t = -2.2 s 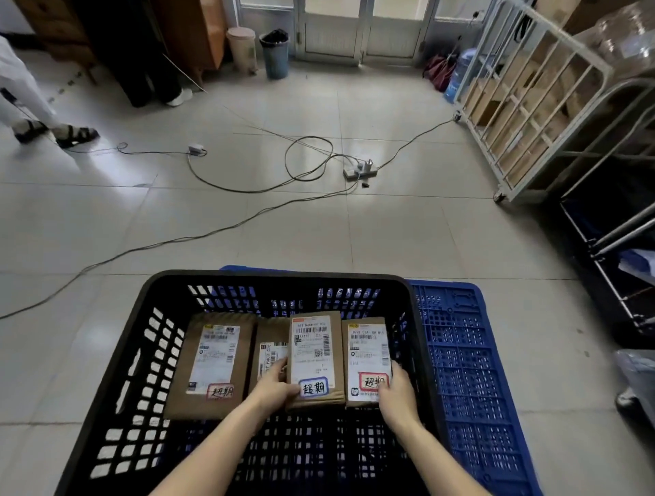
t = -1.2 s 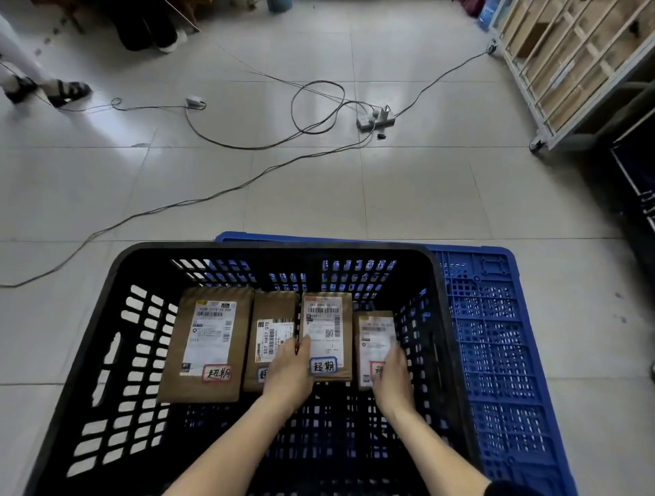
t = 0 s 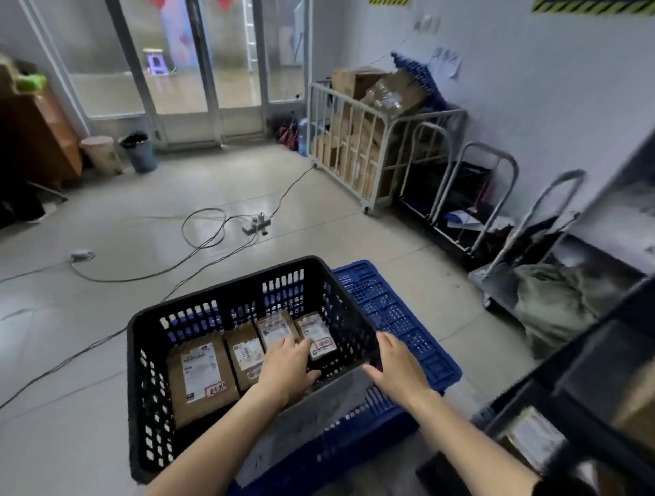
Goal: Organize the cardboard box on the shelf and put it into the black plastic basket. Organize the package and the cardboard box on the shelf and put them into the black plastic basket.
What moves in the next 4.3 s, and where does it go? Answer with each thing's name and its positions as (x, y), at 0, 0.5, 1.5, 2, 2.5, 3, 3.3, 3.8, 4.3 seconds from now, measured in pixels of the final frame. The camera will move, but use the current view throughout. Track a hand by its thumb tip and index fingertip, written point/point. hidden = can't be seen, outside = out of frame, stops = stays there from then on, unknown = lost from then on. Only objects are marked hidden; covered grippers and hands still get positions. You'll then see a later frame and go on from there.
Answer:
left hand: (319, 367)/(310, 337) (500, 435)/(494, 379) unknown
right hand: (360, 360)/(376, 325) (576, 468)/(620, 428) unknown

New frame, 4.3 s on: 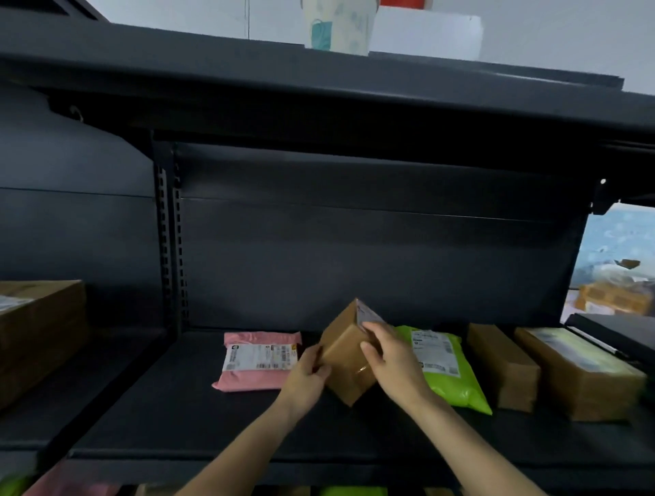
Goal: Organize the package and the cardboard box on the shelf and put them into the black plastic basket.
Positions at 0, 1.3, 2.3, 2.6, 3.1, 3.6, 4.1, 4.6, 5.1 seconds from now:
pink package with white label: (258, 361) (247, 338) (206, 354) stops
tall taped cardboard box: (350, 351) (311, 341) (280, 346) stops
puffy lime green package: (444, 366) (444, 366) (444, 366) (444, 366) (438, 367) (427, 364) (356, 350) (353, 355) (351, 360)
narrow cardboard box with red-bordered sticker: (503, 366) (503, 366) (503, 366) (503, 366) (497, 357) (473, 354) (411, 356) (434, 363) (434, 375)
left hand: (329, 364)/(322, 343) (213, 361)/(215, 354) (279, 366)/(270, 324) (353, 379)/(343, 340) (426, 367)/(397, 363) (413, 379)/(403, 373) (335, 369)/(333, 363) (367, 369)/(358, 336) (440, 379)/(430, 379)
right hand: (363, 340)/(360, 319) (320, 343)/(324, 329) (328, 366)/(348, 329) (400, 377)/(416, 342) (512, 375)/(532, 350) (480, 374)/(503, 354) (418, 379)/(444, 351) (446, 406)/(446, 360) (474, 388)/(467, 376)

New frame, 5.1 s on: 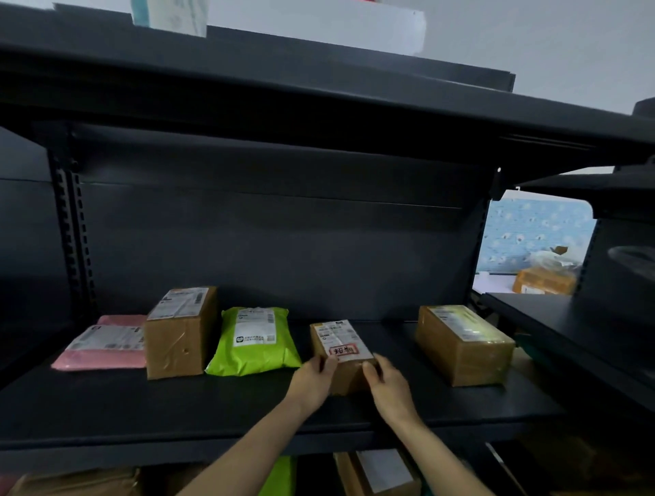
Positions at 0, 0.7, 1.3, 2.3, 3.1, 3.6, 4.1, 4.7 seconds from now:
narrow cardboard box with red-bordered sticker: (342, 353) (356, 329) (389, 336) (324, 346) outside outside outside outside
cardboard box with yellowish label: (465, 344) (465, 344) (454, 345) (381, 333) stops
teal package with white label: (455, 484) (455, 484) (455, 484) (455, 484) (455, 484) (455, 484) outside outside
left hand: (333, 354)/(330, 356) (341, 362)/(334, 335) (386, 349)/(360, 328) (323, 370)/(300, 353) outside outside outside outside
right hand: (364, 361)/(364, 351) (367, 372)/(373, 350) (489, 329)/(504, 324) (411, 345)/(427, 331) outside outside outside outside

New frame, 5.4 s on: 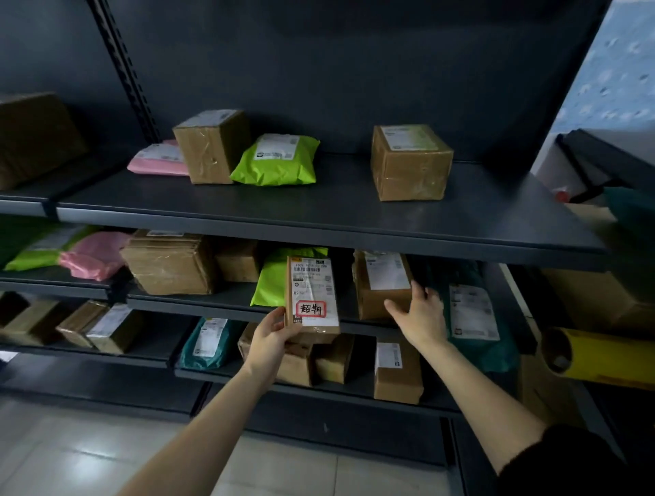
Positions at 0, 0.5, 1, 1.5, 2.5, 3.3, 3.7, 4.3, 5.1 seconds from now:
narrow cardboard box with red-bordered sticker: (312, 298) (295, 305) (246, 304) (210, 293) (237, 291) (236, 301) (228, 299) (164, 296) (173, 294)
flat lime green package: (274, 278) (274, 278) (274, 278) (283, 272) (294, 279) (306, 284) (308, 285) stops
left hand: (301, 326)/(290, 308) (285, 335)/(281, 319) (239, 332)/(235, 317) (194, 319)/(195, 305) (221, 319)/(219, 304) (225, 326)/(225, 312) (216, 324)/(217, 310) (150, 321)/(155, 308) (159, 319)/(161, 307)
right hand: (387, 299)/(415, 279) (368, 304)/(396, 278) (313, 298)/(322, 274) (246, 293)/(265, 275) (325, 298)/(321, 298) (311, 319)/(308, 295) (310, 314)/(313, 290) (238, 280)/(254, 262) (212, 286)/(243, 262)

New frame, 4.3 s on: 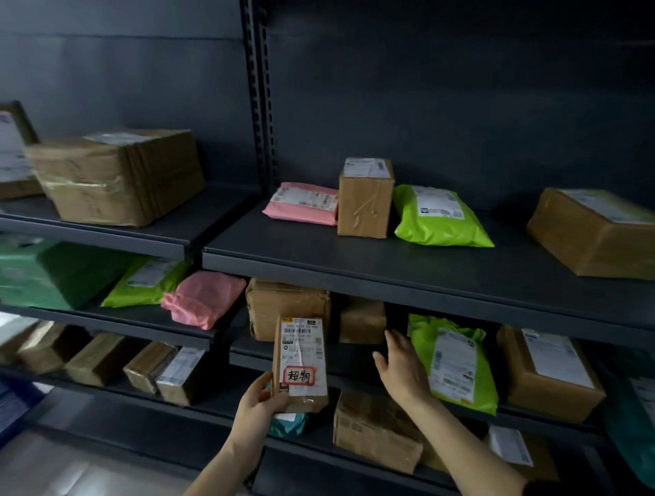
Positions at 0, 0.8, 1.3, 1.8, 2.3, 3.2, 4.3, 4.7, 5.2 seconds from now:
narrow cardboard box with red-bordered sticker: (301, 363) (297, 356) (307, 362) (313, 357) (320, 358) (293, 454) outside outside outside
small cardboard box with red-bordered sticker: (362, 320) (360, 328) (366, 344) (368, 357) (371, 361) (392, 463) outside outside outside
left hand: (295, 397)/(284, 374) (288, 389)/(281, 371) (300, 392)/(290, 373) (298, 388)/(292, 372) (304, 391)/(301, 370) outside/(267, 479) outside outside outside
right hand: (375, 347)/(387, 325) (343, 351)/(372, 323) (363, 354)/(391, 343) (382, 368)/(385, 364) (378, 383)/(384, 365) outside/(403, 445) outside outside outside

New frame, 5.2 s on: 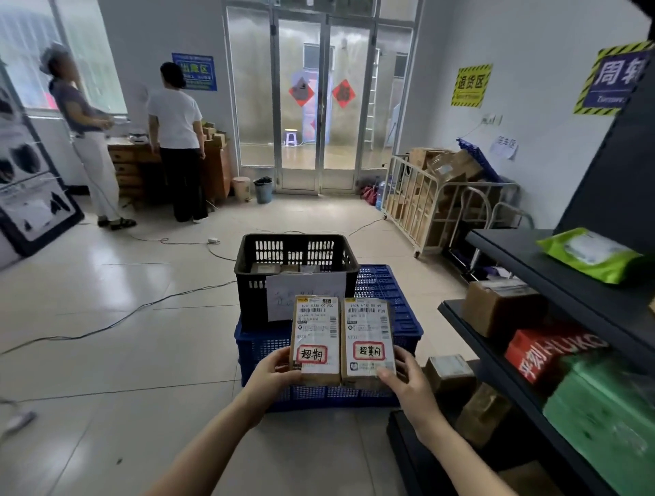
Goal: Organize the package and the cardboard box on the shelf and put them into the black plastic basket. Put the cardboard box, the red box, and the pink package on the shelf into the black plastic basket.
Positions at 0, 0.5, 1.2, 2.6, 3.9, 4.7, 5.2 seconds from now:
narrow cardboard box with red-bordered sticker: (316, 340) (291, 274) (267, 236) (266, 248) hidden hidden hidden
small cardboard box with red-bordered sticker: (367, 342) (320, 263) (287, 221) (281, 234) (300, 243) hidden hidden
left hand: (309, 373)/(304, 349) (287, 293)/(281, 278) (265, 247)/(259, 241) (267, 256)/(266, 250) (377, 299)/(391, 287) (450, 318)/(458, 296) (475, 293)/(471, 283)
right hand: (375, 367)/(386, 346) (331, 286)/(338, 275) (296, 239)/(300, 234) (295, 252)/(304, 251) (404, 316)/(431, 316) (479, 352)/(510, 357) (494, 326)/(519, 329)

